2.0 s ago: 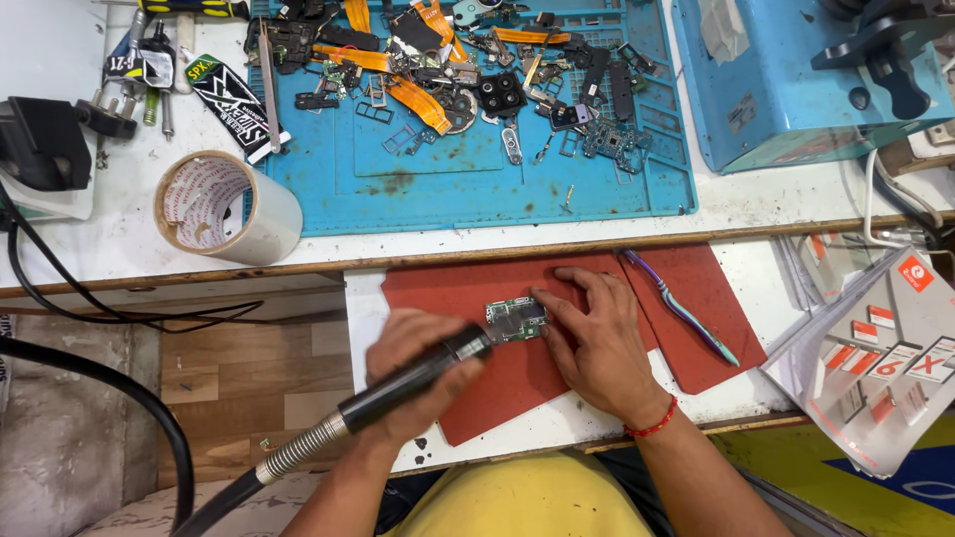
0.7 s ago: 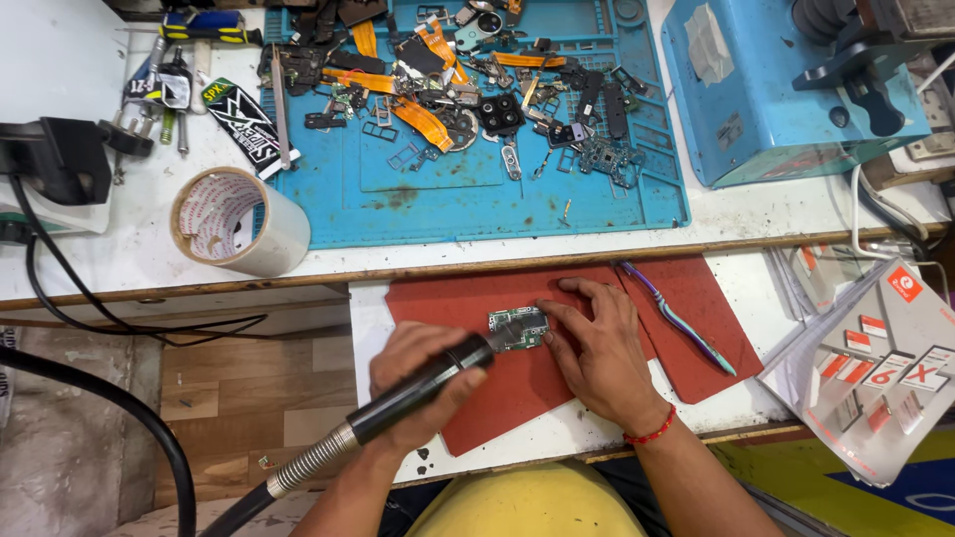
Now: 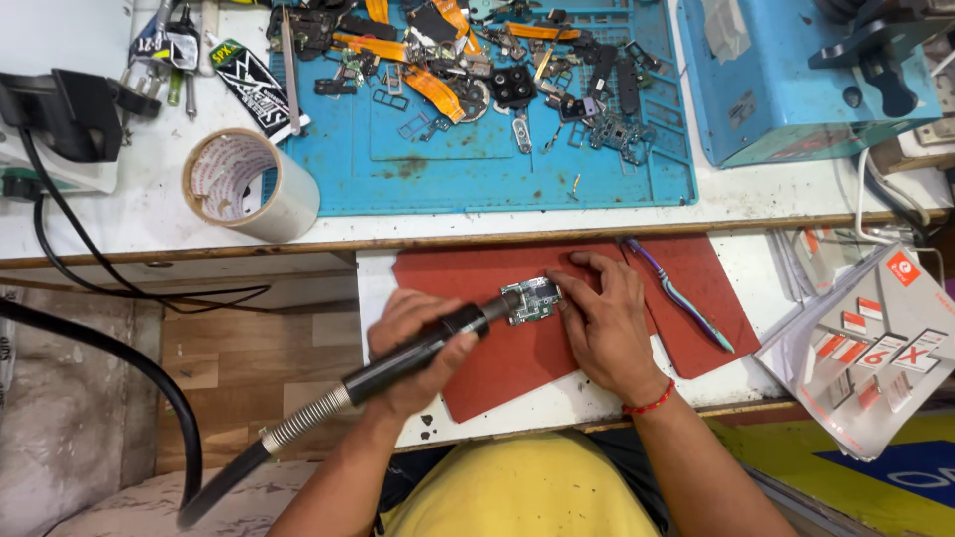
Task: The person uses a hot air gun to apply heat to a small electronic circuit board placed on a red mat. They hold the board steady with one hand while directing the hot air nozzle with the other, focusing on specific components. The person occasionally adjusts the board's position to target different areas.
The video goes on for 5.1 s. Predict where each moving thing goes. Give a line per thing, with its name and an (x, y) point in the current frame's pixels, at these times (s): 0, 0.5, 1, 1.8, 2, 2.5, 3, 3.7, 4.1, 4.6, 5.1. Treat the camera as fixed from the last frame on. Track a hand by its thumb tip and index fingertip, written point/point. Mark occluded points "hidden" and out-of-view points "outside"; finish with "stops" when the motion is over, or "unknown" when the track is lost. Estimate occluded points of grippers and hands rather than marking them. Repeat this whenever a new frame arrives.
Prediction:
black hot air gun: (407, 358) (390, 357) (387, 349) (413, 364) (411, 365) (407, 362) (400, 350) (401, 361) (392, 347) (397, 355) (376, 345)
left hand: (470, 338)/(457, 310) (455, 330)/(450, 313) (445, 313)/(432, 291) (487, 356)/(472, 321) (481, 365)/(472, 325) (480, 340)/(467, 315) (467, 327)/(457, 303) (471, 351)/(463, 314) (458, 318)/(449, 299) (466, 337)/(460, 314) (435, 315)/(429, 289)

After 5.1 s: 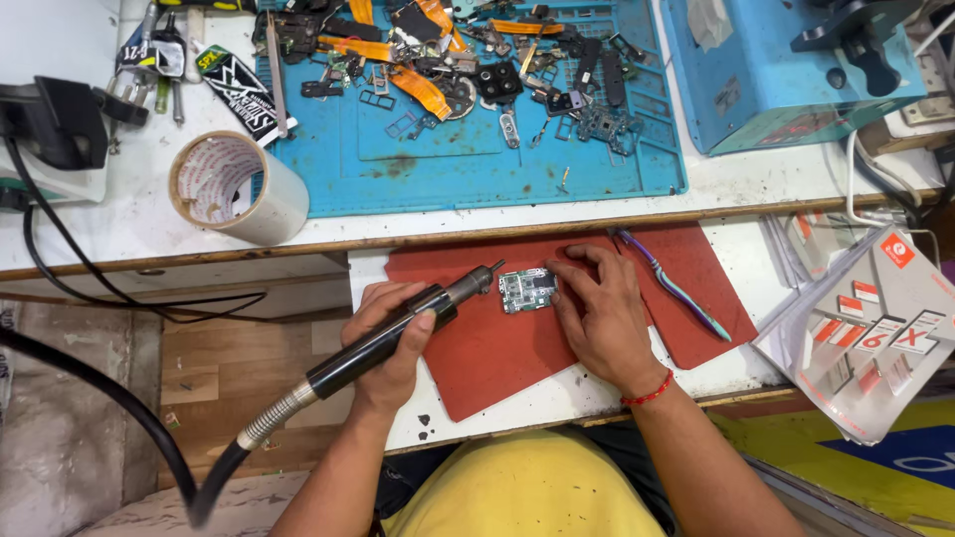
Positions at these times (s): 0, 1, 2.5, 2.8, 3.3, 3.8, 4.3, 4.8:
black hot air gun: (373, 348) (407, 361) (399, 363) (403, 365) (417, 368) (405, 356) stops
left hand: (432, 316)/(426, 290) (481, 354)/(470, 316) (460, 334)/(448, 309) (474, 355)/(465, 318) (492, 353)/(477, 319) (473, 324)/(447, 294) (469, 322)/(450, 294) (475, 330)/(461, 303)

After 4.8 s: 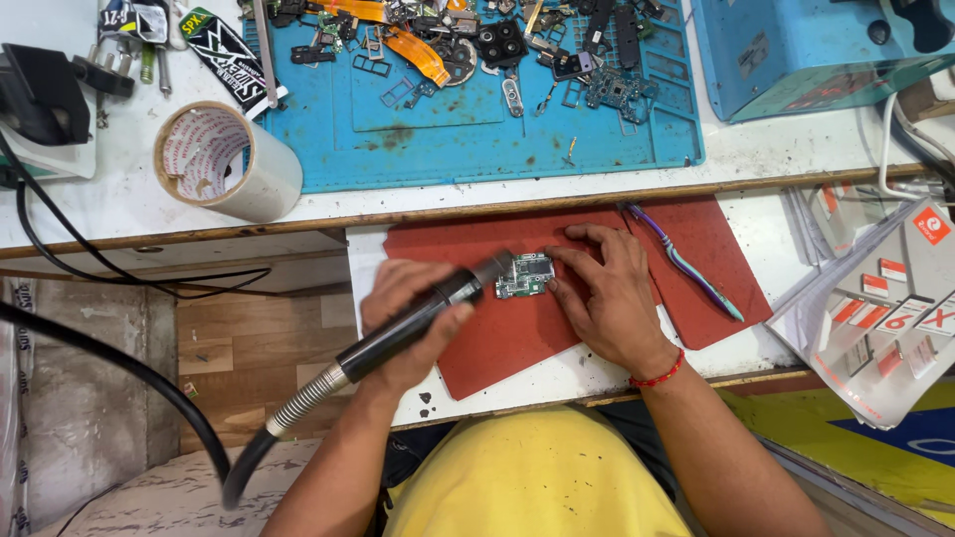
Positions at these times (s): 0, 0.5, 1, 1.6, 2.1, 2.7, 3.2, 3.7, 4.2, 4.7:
black hot air gun: (400, 330) (412, 341) (415, 341) (397, 334) (397, 340) (381, 348) (381, 338) (389, 351) (392, 354) (386, 368)
left hand: (469, 307)/(456, 279) (487, 340)/(477, 299) (487, 333)/(473, 292) (466, 308)/(448, 279) (464, 310)/(440, 279) (450, 328)/(442, 301) (453, 321)/(445, 294) (454, 337)/(443, 311) (464, 341)/(456, 309) (454, 339)/(438, 311)
right hand: (553, 283)/(549, 250) (554, 277)/(550, 246) (554, 277)/(549, 245) (570, 264)/(563, 237) (545, 288)/(552, 234) (563, 283)/(551, 244) (560, 282)/(548, 249) stops

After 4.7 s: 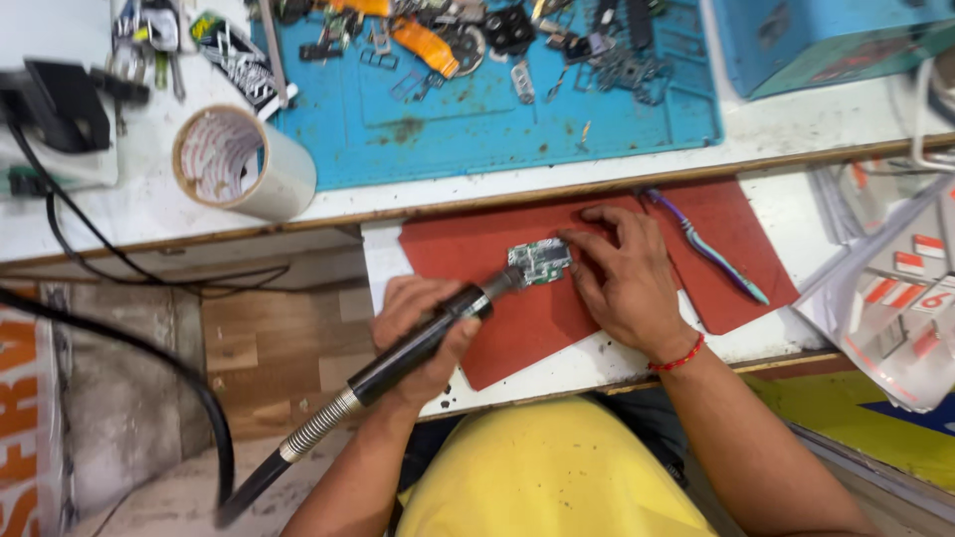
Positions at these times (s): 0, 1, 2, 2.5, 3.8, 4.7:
black hot air gun: (409, 351) (418, 350) (424, 337) (417, 327) (438, 346) (443, 341)
left hand: (475, 321)/(458, 294) (490, 333)/(474, 293) (495, 323)/(477, 279) (480, 296)/(466, 267) (513, 337)/(491, 288) (516, 331)/(493, 283)

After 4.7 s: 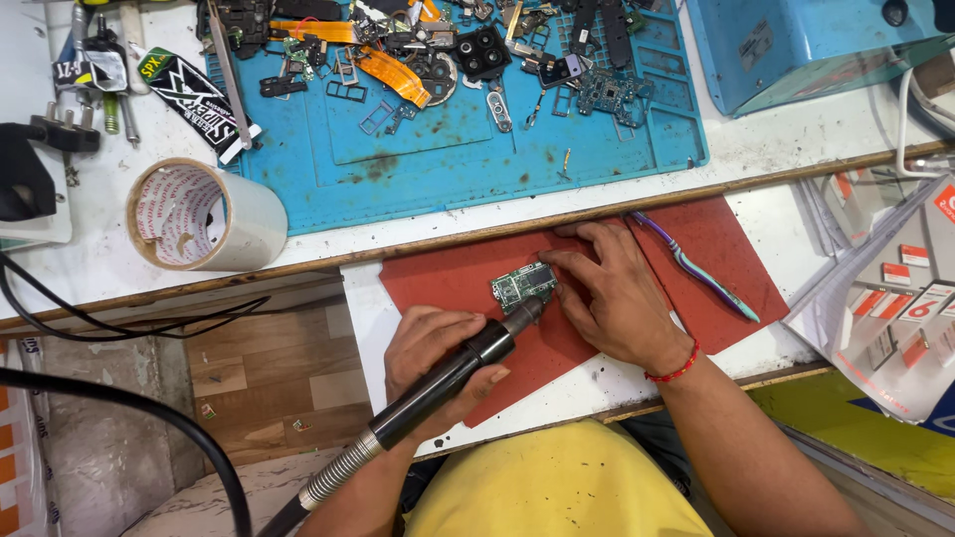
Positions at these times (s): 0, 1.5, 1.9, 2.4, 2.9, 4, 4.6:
black hot air gun: (433, 391) (451, 353) (445, 354) (432, 381) (405, 386) (387, 391) (395, 385)
left hand: (507, 375)/(480, 325) (499, 346)/(473, 301) (499, 343)/(473, 300) (499, 362)/(480, 323) (472, 363)/(459, 326) (451, 354)/(434, 325) (457, 362)/(447, 327)
right hand: (560, 288)/(546, 253) (567, 286)/(554, 252) (565, 284)/(554, 251) (566, 286)/(552, 249) (556, 297)/(539, 257) (542, 310)/(539, 260) outside

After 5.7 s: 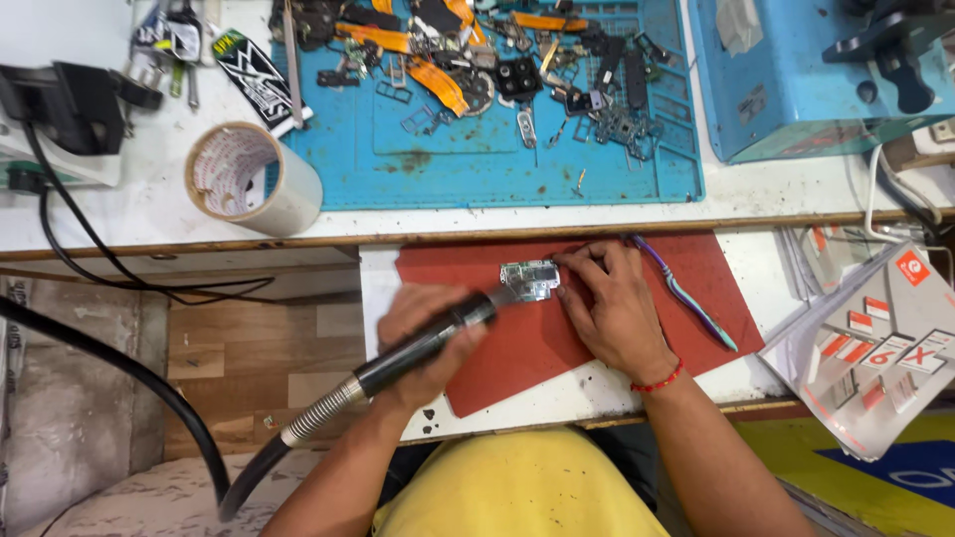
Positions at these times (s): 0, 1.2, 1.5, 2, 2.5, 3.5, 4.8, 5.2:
left hand: (479, 330)/(466, 295) (490, 355)/(475, 313) (470, 324)/(451, 294) (468, 314)/(449, 284) (483, 337)/(466, 308) (500, 355)/(479, 310) (483, 337)/(462, 308) (469, 313)/(446, 283)

